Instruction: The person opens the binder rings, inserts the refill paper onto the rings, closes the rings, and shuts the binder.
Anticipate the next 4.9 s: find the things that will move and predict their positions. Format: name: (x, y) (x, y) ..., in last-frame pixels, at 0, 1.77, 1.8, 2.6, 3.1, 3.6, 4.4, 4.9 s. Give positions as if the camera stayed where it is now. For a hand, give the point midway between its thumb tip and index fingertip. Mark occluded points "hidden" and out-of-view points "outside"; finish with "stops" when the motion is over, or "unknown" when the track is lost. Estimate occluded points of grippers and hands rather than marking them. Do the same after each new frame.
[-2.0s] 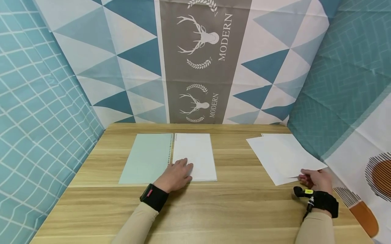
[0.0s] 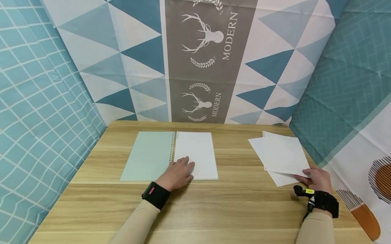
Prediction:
white punched refill sheet: (285, 154) (266, 134) (264, 133) (230, 137) (215, 143) (204, 148) (197, 148) (199, 145)
left hand: (190, 172) (178, 160) (178, 160) (174, 158) (173, 154) stops
right hand: (305, 168) (278, 151) (276, 151) (242, 151) (228, 155) (217, 159) (209, 160) (212, 158)

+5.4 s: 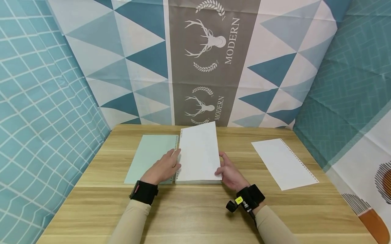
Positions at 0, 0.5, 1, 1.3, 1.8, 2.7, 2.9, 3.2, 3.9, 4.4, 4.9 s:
left hand: (176, 157) (176, 159) (176, 160) (175, 161) (175, 164) (175, 170) stops

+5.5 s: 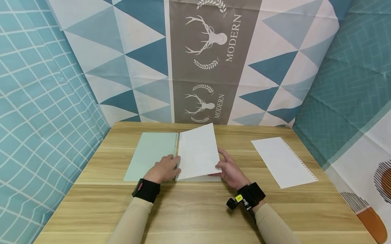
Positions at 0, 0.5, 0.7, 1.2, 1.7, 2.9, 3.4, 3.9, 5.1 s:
left hand: (176, 167) (176, 169) (176, 169) (175, 169) (176, 168) (178, 170) (189, 175) (190, 176) (198, 180)
right hand: (212, 158) (213, 159) (214, 159) (216, 161) (215, 161) (209, 165) (200, 179) (205, 180) (266, 164)

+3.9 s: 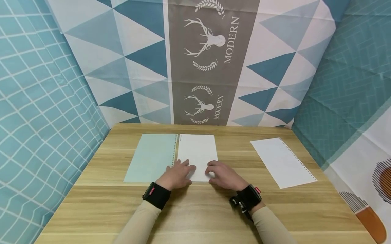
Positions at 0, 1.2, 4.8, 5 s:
white punched refill sheet: (282, 161) (281, 161) hidden (254, 139)
left hand: (190, 177) (198, 181) (173, 153) (172, 151)
right hand: (204, 181) (265, 165) unknown

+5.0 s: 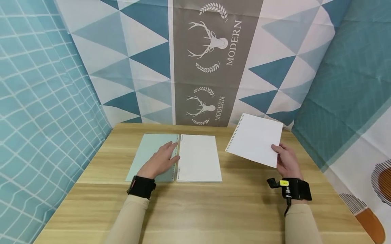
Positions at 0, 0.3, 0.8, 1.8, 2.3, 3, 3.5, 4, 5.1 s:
white punched refill sheet: (255, 140) (242, 129) (225, 132) (212, 140) (210, 143) (205, 150) (202, 152) stops
left hand: (174, 151) (175, 146) (174, 142) (178, 142) unknown
right hand: (269, 142) (257, 133) (240, 133) (225, 139) (222, 141) (217, 145) (214, 147) stops

